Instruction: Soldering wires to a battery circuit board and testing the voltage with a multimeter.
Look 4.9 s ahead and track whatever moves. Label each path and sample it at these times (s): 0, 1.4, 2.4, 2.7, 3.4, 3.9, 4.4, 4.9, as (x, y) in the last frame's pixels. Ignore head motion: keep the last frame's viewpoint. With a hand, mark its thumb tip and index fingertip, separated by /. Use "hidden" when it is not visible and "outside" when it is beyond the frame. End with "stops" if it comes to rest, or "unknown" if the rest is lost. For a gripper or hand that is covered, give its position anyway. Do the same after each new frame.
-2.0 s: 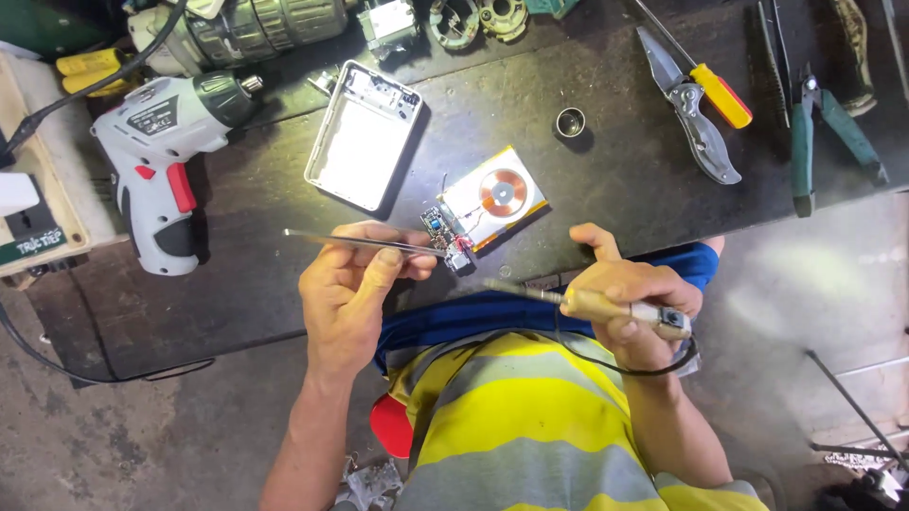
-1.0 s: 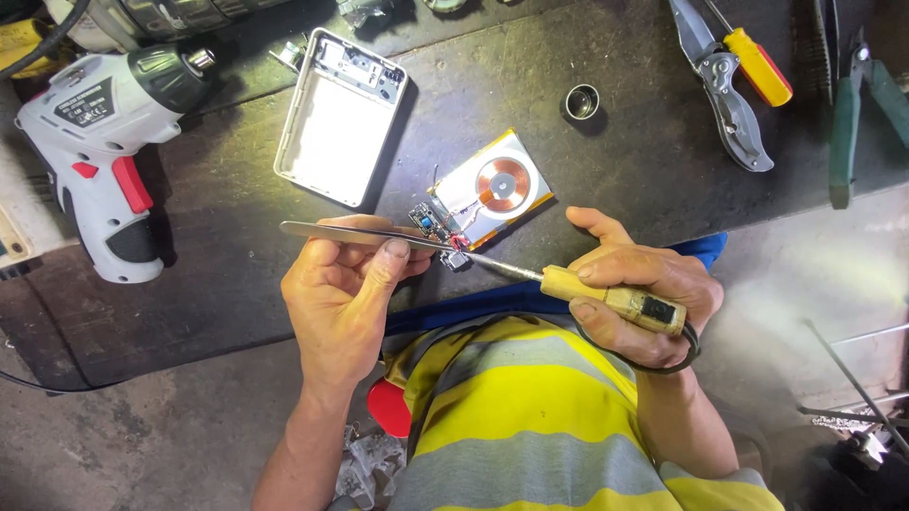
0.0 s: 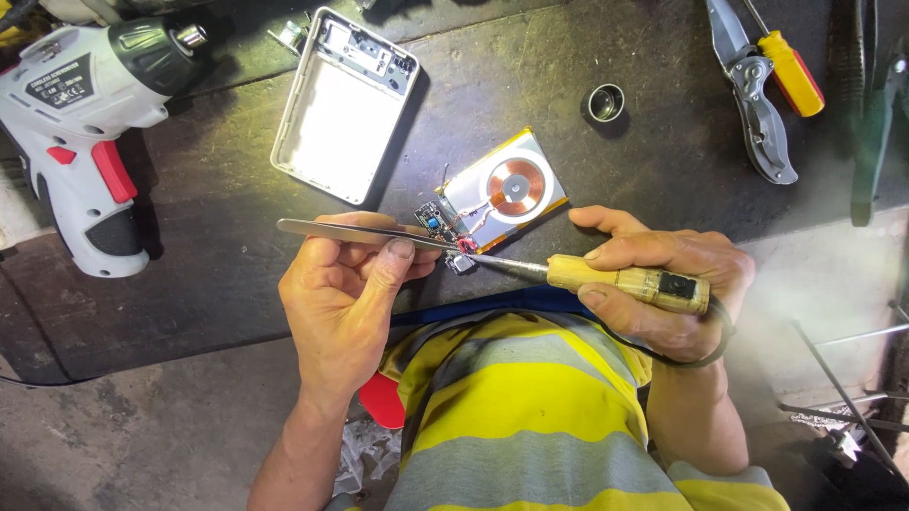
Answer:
right hand: (580, 296)/(599, 261) (566, 313)/(591, 281) (567, 310)/(590, 282) (567, 309)/(589, 282) (567, 309)/(587, 281) (568, 312)/(585, 265) stops

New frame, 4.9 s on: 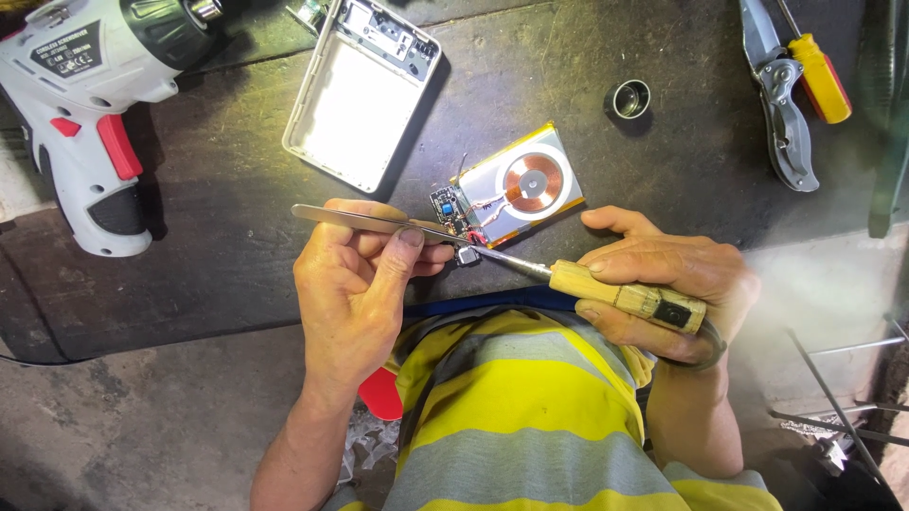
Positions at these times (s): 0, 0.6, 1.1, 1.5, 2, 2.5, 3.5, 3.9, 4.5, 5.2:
metal tweezers: (379, 226) (376, 225) (378, 221) (383, 223) (385, 236) (314, 280) (455, 294) (459, 302) (449, 270) (506, 378)
yellow-handled soldering iron: (582, 281) (588, 284) (614, 287) (627, 283) (669, 249) (495, 259) (590, 217) (513, 145) (540, 141) (608, 207)
battery pack with attached circuit board: (511, 192) (511, 192) (511, 192) (511, 192) (511, 192) (511, 192) (506, 202) (496, 212) (511, 220) (526, 247)
left hand: (411, 231)/(403, 225) (410, 232)/(403, 225) (409, 231)/(400, 220) (412, 233)/(408, 219) (417, 247)/(407, 236) (339, 285)/(334, 262) (493, 276)/(406, 227) (487, 277)/(431, 223) (467, 258)/(455, 230) (452, 332)/(505, 318)
right hand: (576, 309)/(600, 271) (593, 319)/(615, 275) (630, 320)/(647, 274) (649, 313)/(666, 271) (694, 285)/(706, 270) (466, 281)/(468, 301) (558, 262)/(553, 259) (539, 250)/(506, 211) (528, 241)/(528, 213) (601, 269)/(590, 280)

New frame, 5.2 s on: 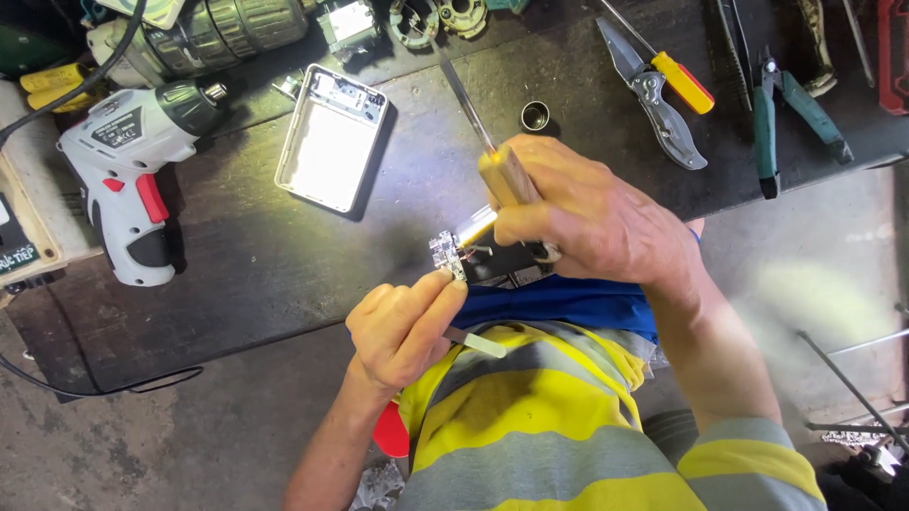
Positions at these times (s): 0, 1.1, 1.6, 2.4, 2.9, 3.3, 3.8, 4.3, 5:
metal tweezers: (466, 338) (486, 358) (387, 358) (448, 340) (404, 267) (412, 212) (430, 305) (295, 314) (324, 324)
yellow-handled soldering iron: (501, 173) (473, 215) (571, 196) (539, 217) (541, 224) (511, 210) (487, 181) (621, 215) (576, 217)
battery pack with attached circuit board: (474, 234) (469, 256) (534, 275) (540, 275) (523, 287) (487, 252) (474, 225) (489, 205) (489, 205)
left hand: (416, 303)/(460, 288) (471, 311)/(464, 318) (406, 292)/(410, 298) (501, 304)/(490, 287) (467, 261)/(469, 257) (434, 218)/(441, 214) (442, 277)/(438, 247) (319, 315)/(340, 286) (352, 295)/(358, 261)
right hand: (510, 223)/(497, 227) (528, 260)/(474, 263) (554, 301)/(596, 263) (562, 331)/(573, 258) (556, 349)/(576, 265) (491, 281)/(499, 269) (477, 262)/(480, 233) (579, 346)/(616, 263) (631, 265)/(585, 229)

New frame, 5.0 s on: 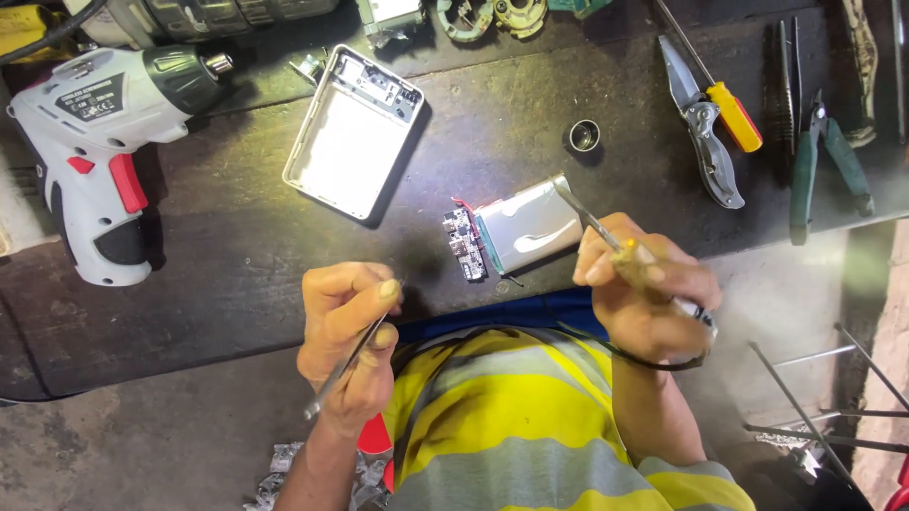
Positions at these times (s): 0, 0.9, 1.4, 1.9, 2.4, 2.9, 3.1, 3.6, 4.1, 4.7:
metal tweezers: (349, 362) (414, 280) (418, 277) (419, 269) (424, 268) stops
yellow-handled soldering iron: (636, 263) (580, 313) (571, 308) (554, 304) (543, 303) (537, 302) stops
left hand: (382, 328)/(391, 290) (434, 272)/(437, 254) (437, 266)/(442, 248) (437, 260)/(445, 236) stops
right hand: (694, 323)/(648, 279) (599, 340)/(587, 315) (581, 327)/(575, 308) (559, 330)/(554, 307) (550, 318)/(541, 308) (544, 318)/(541, 308) (544, 312)/(541, 308) (542, 318)/(541, 306) stops

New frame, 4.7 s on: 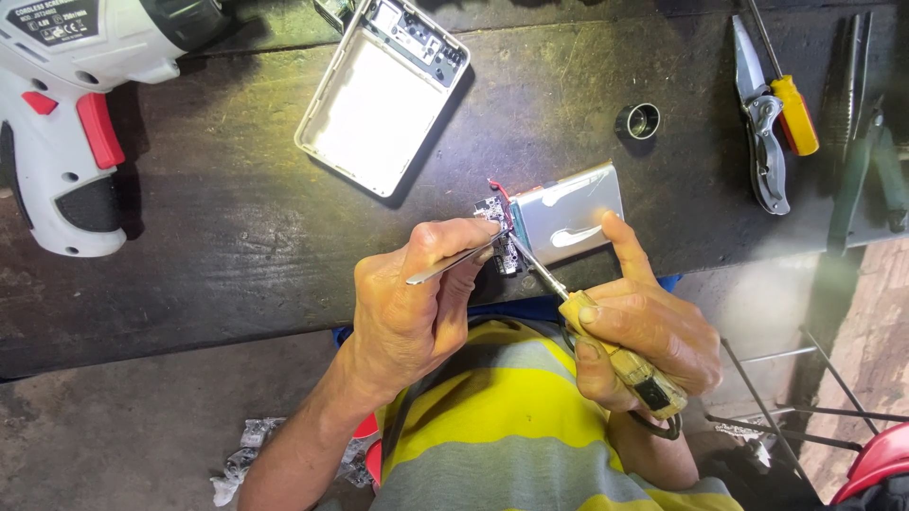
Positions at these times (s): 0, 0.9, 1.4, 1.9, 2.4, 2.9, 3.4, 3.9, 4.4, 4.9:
right hand: (589, 328)/(581, 317) (579, 347)/(579, 324) (575, 342)/(576, 324) stops

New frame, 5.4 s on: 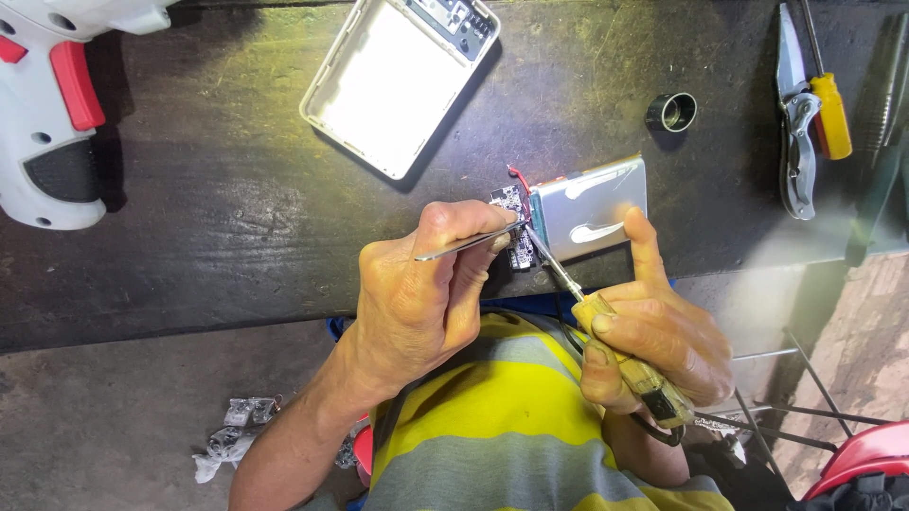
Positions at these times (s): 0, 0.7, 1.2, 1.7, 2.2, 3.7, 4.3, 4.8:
metal tweezers: (469, 241) (463, 244) (467, 250) (466, 249) (470, 293) (487, 284) (502, 293) (509, 296)
left hand: (488, 238)/(498, 217) (492, 245)/(497, 216) (492, 248)/(500, 218) (493, 249)/(498, 216) (489, 280)/(496, 258) (519, 272)/(490, 182) (529, 275)/(496, 194) (524, 262)/(495, 184)
right hand: (598, 351)/(595, 330) (597, 358)/(595, 332) (595, 353)/(598, 329) (597, 337)/(599, 327) (598, 349)/(601, 327) (605, 346)/(605, 326) (613, 351)/(609, 333) (616, 340)/(608, 330)

